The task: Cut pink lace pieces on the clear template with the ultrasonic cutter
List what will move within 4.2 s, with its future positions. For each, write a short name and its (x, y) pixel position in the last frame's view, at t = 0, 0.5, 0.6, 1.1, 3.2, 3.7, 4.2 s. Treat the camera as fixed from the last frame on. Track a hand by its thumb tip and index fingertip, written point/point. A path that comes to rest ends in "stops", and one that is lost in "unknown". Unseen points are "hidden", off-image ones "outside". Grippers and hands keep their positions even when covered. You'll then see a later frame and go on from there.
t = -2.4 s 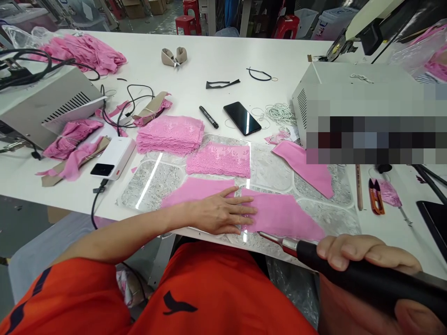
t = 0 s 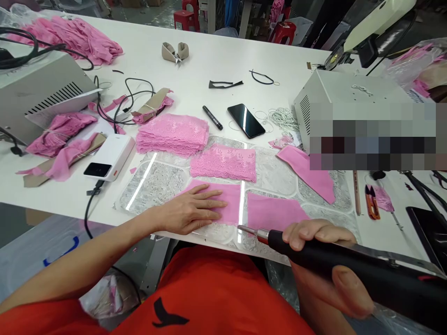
black handheld ultrasonic cutter: (363, 270) (362, 269) (362, 270) (357, 265) hidden (203, 212) (234, 184)
left hand: (209, 222)/(221, 221) (209, 222)/(223, 221) (208, 222)/(223, 221) (208, 223)/(222, 222) (153, 209)/(174, 212) (152, 207)/(173, 208) (175, 208)/(187, 205)
right hand: (339, 269)/(323, 242) (333, 266)/(317, 240) (334, 268)/(317, 242) (333, 261)/(319, 237) unknown

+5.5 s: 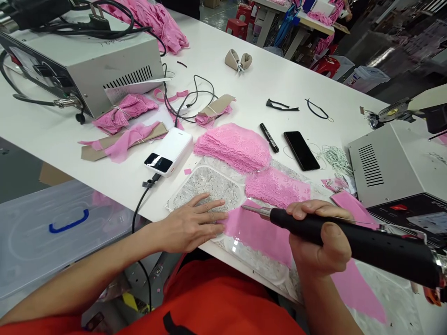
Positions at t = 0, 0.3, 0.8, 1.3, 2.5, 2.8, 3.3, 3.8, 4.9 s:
black handheld ultrasonic cutter: (353, 242) (357, 249) (346, 249) (329, 255) (404, 255) (396, 251) outside (436, 265) outside
left hand: (214, 235)/(227, 232) (209, 235)/(224, 234) (198, 234)/(218, 238) (197, 239)/(216, 240) (235, 220)/(248, 216) (236, 221)/(248, 215) (234, 219)/(251, 215) (235, 220)/(251, 216) (292, 246)/(294, 234)
right hand: (323, 224)/(319, 217) (325, 231)/(319, 217) (315, 233)/(311, 222) (300, 241)/(292, 223) (368, 232)/(362, 220) (362, 229)/(354, 220) (397, 241)/(390, 230) (387, 240)/(380, 231) (444, 271)/(443, 255)

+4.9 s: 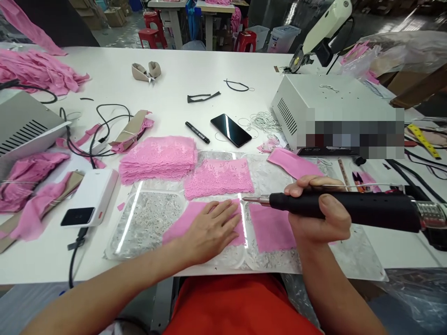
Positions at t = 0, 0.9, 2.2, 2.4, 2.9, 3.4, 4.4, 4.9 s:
black handheld ultrasonic cutter: (353, 208) (337, 207) (351, 220) (351, 219) (372, 234) (370, 235) (375, 214) (364, 213)
left hand: (239, 230)/(241, 217) (237, 230)/(241, 217) (243, 252)/(247, 236) (242, 253)/(247, 237) (243, 263)/(248, 247) (244, 265)/(248, 248) (264, 240)/(263, 224) (263, 239)/(263, 224)
right hand: (319, 199)/(313, 186) (303, 196)/(299, 190) (319, 211)/(311, 202) (316, 208)/(310, 202) (340, 230)/(324, 216) (335, 230)/(323, 218) (339, 205)/(334, 193) (332, 204)/(327, 196)

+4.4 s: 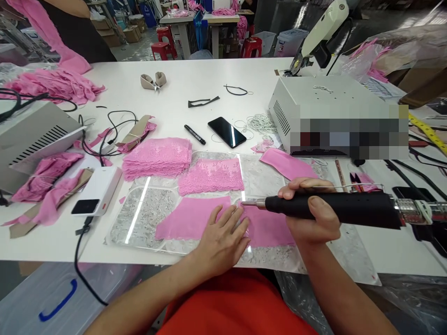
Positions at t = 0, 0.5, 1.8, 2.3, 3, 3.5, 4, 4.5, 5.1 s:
black handheld ultrasonic cutter: (339, 207) (329, 206) (351, 217) (351, 219) (381, 217) (371, 215) (370, 214) outside (440, 227)
left hand: (249, 235)/(250, 221) (248, 235)/(250, 221) (249, 266)/(251, 250) (251, 267)/(252, 250) (249, 229)/(254, 217) (251, 230)/(253, 217) (251, 230)/(254, 217) (261, 231)/(265, 221) (278, 237)/(283, 222)
right hand: (309, 199)/(304, 188) (303, 198)/(298, 191) (331, 218)/(313, 207) (327, 220)/(312, 210) (348, 207)/(340, 194) (338, 205)/(333, 192) (331, 203)/(327, 195) (416, 210)/(402, 198) (397, 213)/(391, 200)

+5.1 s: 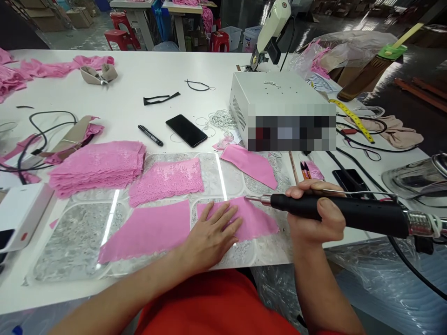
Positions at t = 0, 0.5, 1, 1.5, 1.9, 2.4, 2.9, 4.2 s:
black handheld ultrasonic cutter: (346, 212) (346, 212) (357, 215) (358, 223) (332, 215) (347, 217) (378, 234) (396, 244)
left hand: (236, 237)/(242, 221) (236, 238)/(242, 221) (235, 237)/(242, 221) (238, 249)/(242, 231) (238, 248)/(241, 230) (236, 245)/(243, 229) stops
right hand: (319, 202)/(315, 191) (318, 203)/(314, 191) (331, 203)/(323, 194) (329, 214)/(324, 201) (303, 205)/(299, 195) (317, 205)/(313, 196) (346, 221)/(339, 207) (357, 228)/(350, 217)

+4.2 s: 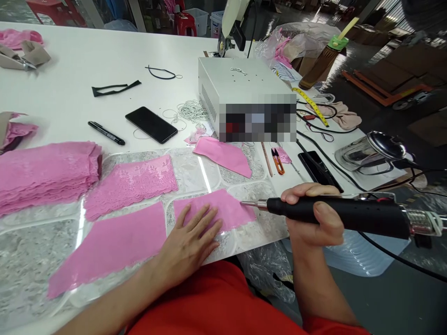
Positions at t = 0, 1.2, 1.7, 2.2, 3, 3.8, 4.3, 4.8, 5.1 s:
black handheld ultrasonic cutter: (344, 214) (371, 231) (346, 236) (323, 242) hidden hidden hidden hidden hidden
pink lace piece with lining: (115, 248) (115, 248) (115, 248) (115, 248) (119, 262) (88, 204) (28, 192) hidden hidden
pink lace piece with lining: (217, 209) (217, 209) (210, 208) (148, 238) (120, 255) (95, 195) (28, 185) stops
pink floral lace piece: (133, 183) (133, 183) (133, 183) (133, 183) (133, 183) (133, 183) (133, 183) (132, 190) (126, 192)
left hand: (215, 239)/(223, 224) (231, 249)/(233, 241) (251, 219)/(253, 216) (104, 232)/(107, 238) (60, 299)/(55, 291) outside outside (100, 203)/(101, 214) (92, 201)/(99, 209)
right hand: (315, 206)/(310, 197) (373, 211)/(351, 201) unknown

